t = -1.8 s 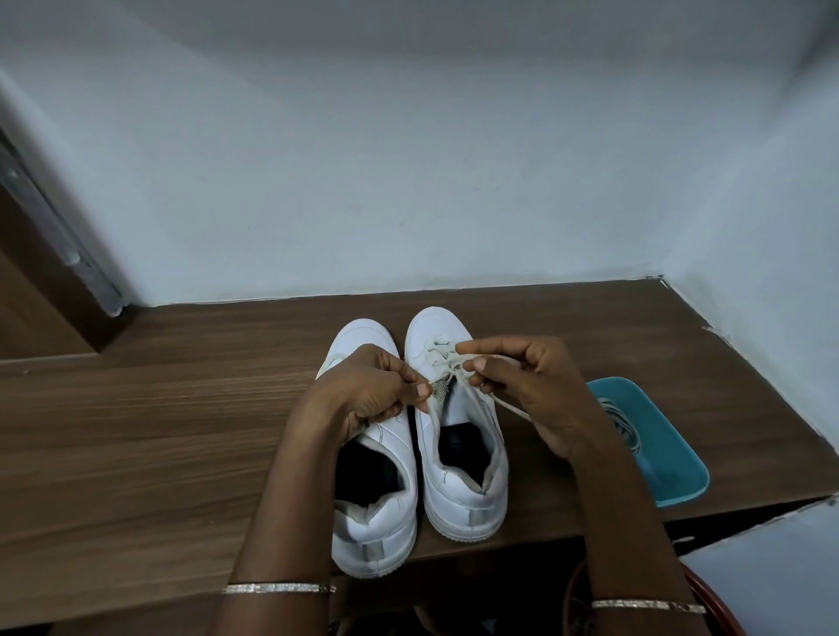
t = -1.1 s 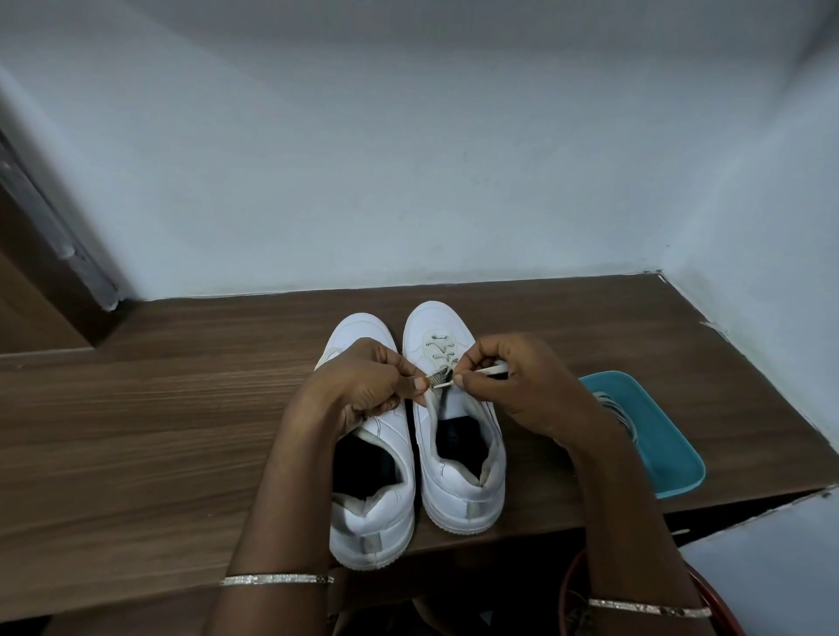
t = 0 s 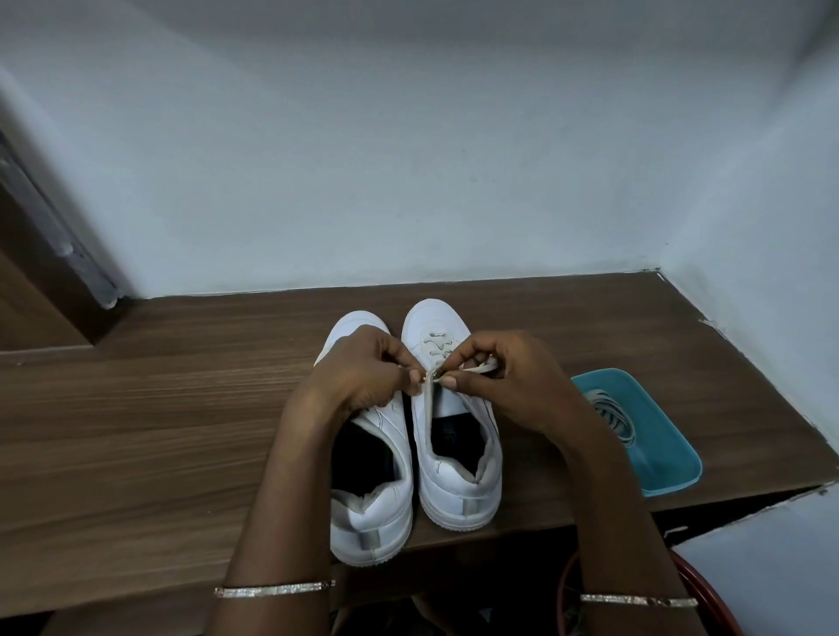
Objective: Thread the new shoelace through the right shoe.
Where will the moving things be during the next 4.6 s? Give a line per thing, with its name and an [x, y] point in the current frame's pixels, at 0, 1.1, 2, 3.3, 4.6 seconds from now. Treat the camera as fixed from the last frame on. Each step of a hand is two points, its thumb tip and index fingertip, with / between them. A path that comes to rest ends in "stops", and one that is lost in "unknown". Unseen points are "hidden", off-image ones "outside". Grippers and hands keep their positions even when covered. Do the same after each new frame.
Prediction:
threaded white shoelace: [443, 372] [430, 371] [408, 353] [404, 358] [430, 362]
left hand: [410, 379]/[422, 382] [431, 390]/[422, 380] [411, 348]/[407, 343] [375, 282]/[379, 306] [419, 372]/[413, 379]
right hand: [441, 378]/[444, 369] [478, 350]/[459, 343] [473, 341]/[461, 338] [444, 395]/[449, 368] [449, 388]/[451, 373]

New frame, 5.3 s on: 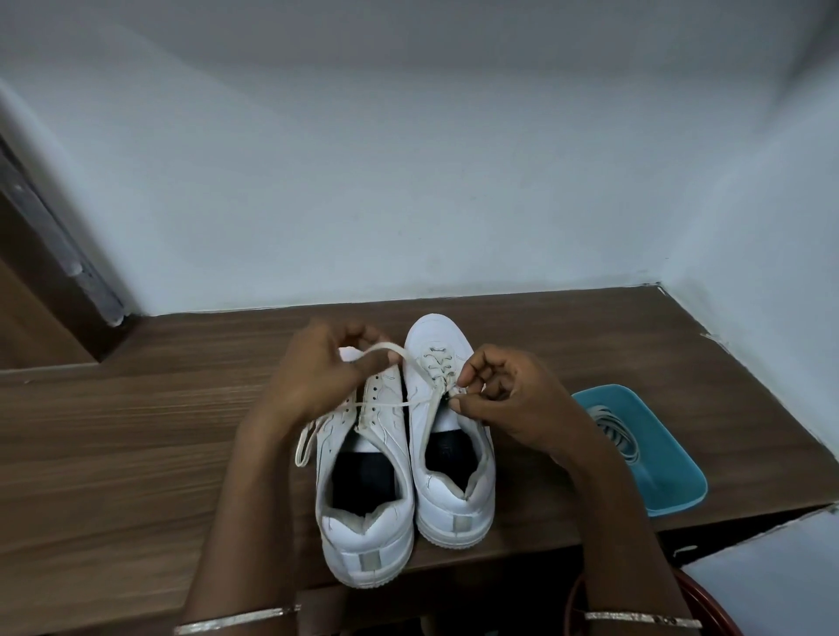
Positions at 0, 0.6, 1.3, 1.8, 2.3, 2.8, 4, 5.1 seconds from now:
threaded white shoelace: [422, 372] [355, 358] [410, 362] [422, 365] [443, 368] [450, 385] [464, 390] [456, 388]
left hand: [396, 350]/[388, 353] [354, 298]/[370, 270] [321, 357]/[334, 343] [355, 302]/[354, 308] [449, 344]/[455, 362] [452, 377]/[455, 377] [464, 390]/[452, 394] [443, 431]/[417, 348]
right hand: [451, 402]/[463, 387] [344, 380]/[339, 372] [509, 303]/[508, 337] [487, 334]/[476, 332] [450, 355]/[465, 355] [446, 418]/[465, 396] [478, 385]/[469, 394] [502, 361]/[501, 358]

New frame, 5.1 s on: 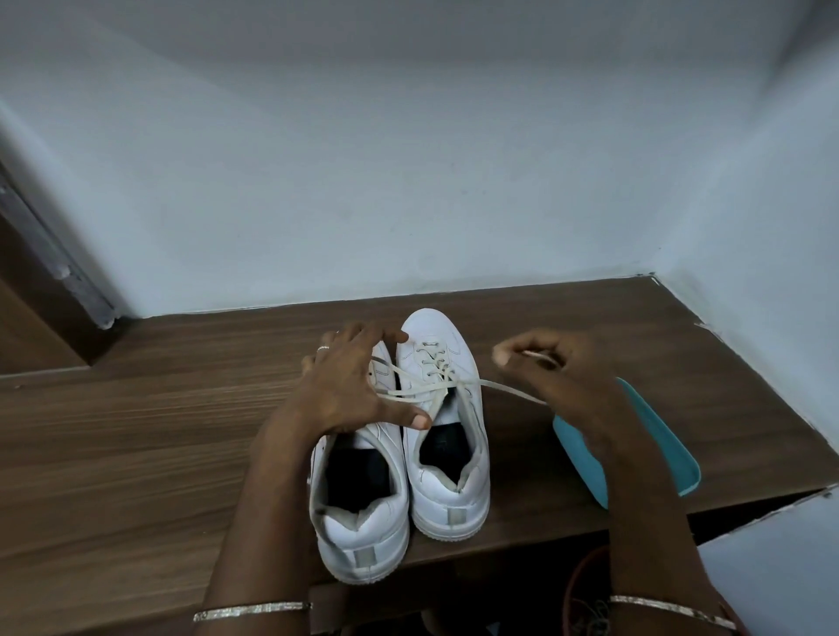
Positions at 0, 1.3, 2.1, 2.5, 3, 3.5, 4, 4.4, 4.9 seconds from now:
threaded white shoelace: [448, 383] [443, 380] [441, 378] [441, 376] [443, 369] [445, 365] [432, 373] [427, 379] [444, 358]
left hand: [436, 426]/[409, 343] [427, 400]/[419, 397] [399, 372]/[399, 382] [395, 374]/[395, 383] [410, 312]/[415, 354] [436, 303]/[411, 375] [430, 332]/[430, 356] [408, 329]/[413, 351] [436, 351]/[455, 366]
right hand: [495, 354]/[494, 351] [459, 395]/[461, 387] [500, 375]/[486, 381] [503, 377]/[494, 386] [495, 325]/[479, 355] [446, 349]/[416, 365] [427, 393]/[412, 374] [460, 387]/[453, 370] [471, 327]/[466, 319]

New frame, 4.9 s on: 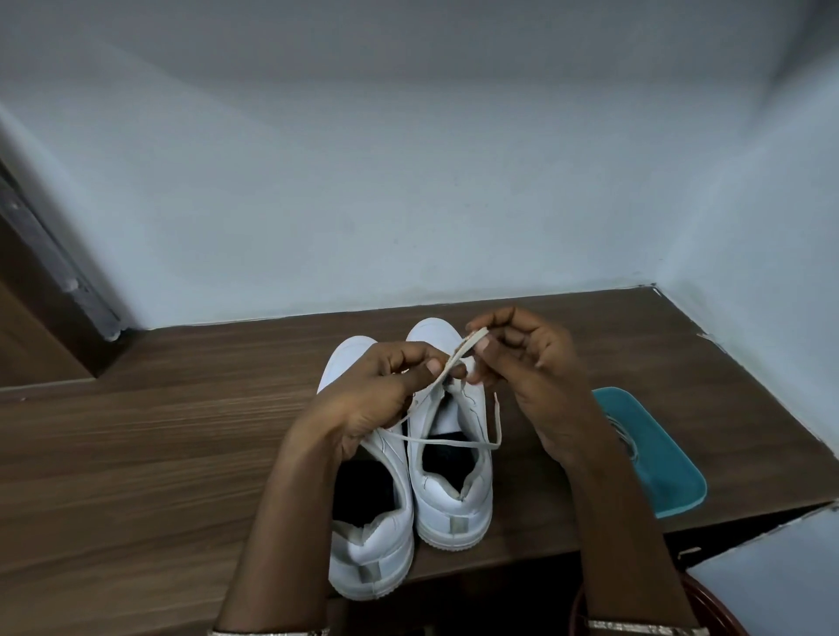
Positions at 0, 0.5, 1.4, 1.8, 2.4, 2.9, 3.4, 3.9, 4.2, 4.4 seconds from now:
threaded white shoelace: [448, 371] [452, 366] [444, 381] [450, 381] [451, 388] [439, 386] [446, 390] stops
left hand: [440, 364]/[459, 378] [433, 365]/[441, 375] [427, 359]/[425, 401] [430, 364]/[419, 394] [401, 361]/[387, 373] [426, 387]/[429, 388] [420, 382]/[422, 390] [430, 370]/[417, 393] [427, 329]/[431, 359] [422, 329]/[436, 351]
right hand: [475, 340]/[470, 332] [593, 309]/[568, 308] [434, 392]/[413, 360] [526, 333]/[529, 351] [590, 346]/[624, 363] [443, 398]/[453, 388] [486, 398]/[494, 402] [487, 376]/[488, 396] [478, 326]/[464, 352] [476, 334]/[461, 347]

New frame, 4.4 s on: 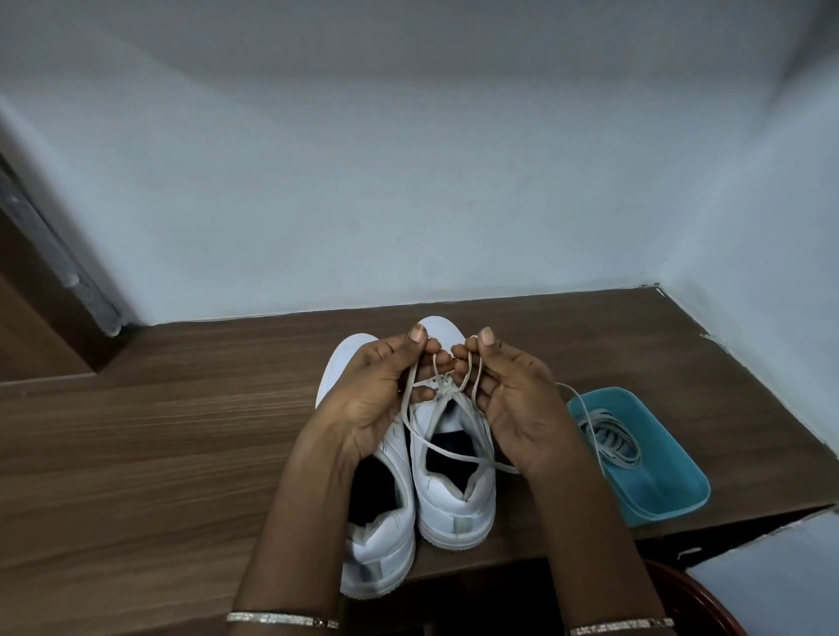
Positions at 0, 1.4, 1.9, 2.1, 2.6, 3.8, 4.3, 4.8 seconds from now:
left hand: [425, 327]/[439, 350] [451, 363]/[441, 365] [456, 363]/[461, 353] [445, 370]/[457, 358] [435, 363]/[431, 374] [387, 353]/[387, 377] [385, 368]/[382, 379] [432, 374]/[427, 380]
right hand: [479, 333]/[464, 346] [460, 357]/[451, 358] [462, 350]/[468, 349] [468, 353]/[472, 347] [456, 386]/[457, 374] [502, 375]/[487, 391] [506, 385]/[491, 391] [496, 364]/[489, 381]

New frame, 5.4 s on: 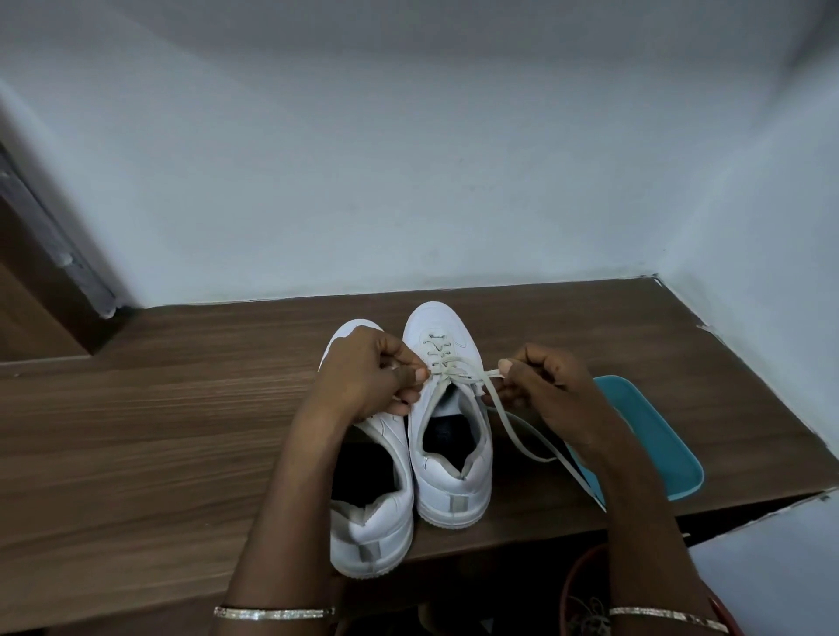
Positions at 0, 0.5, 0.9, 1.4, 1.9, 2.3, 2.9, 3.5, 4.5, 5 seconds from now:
white sneaker with laces: [448, 414] [453, 415] [480, 409] stops
threaded white shoelace: [455, 374] [455, 370] [473, 361] [421, 381] [448, 373] [457, 367] [450, 369] [472, 365] [479, 373] [477, 358]
left hand: [423, 375]/[421, 373] [433, 422]/[424, 384] [451, 397]/[453, 374] [424, 335]/[423, 365] [450, 387]/[434, 365] [440, 381]/[439, 378] [408, 347]/[416, 339] [439, 409]/[446, 417] [462, 347]/[447, 355] [582, 369]/[576, 381]
right hand: [499, 363]/[499, 383] [487, 366]/[486, 359] [470, 329]/[463, 324] [430, 384]/[431, 376] [452, 385]/[447, 366] [472, 370]/[468, 353] [445, 380]/[443, 358] [490, 331]/[489, 339] [604, 339]/[596, 324] [671, 413]/[668, 402]

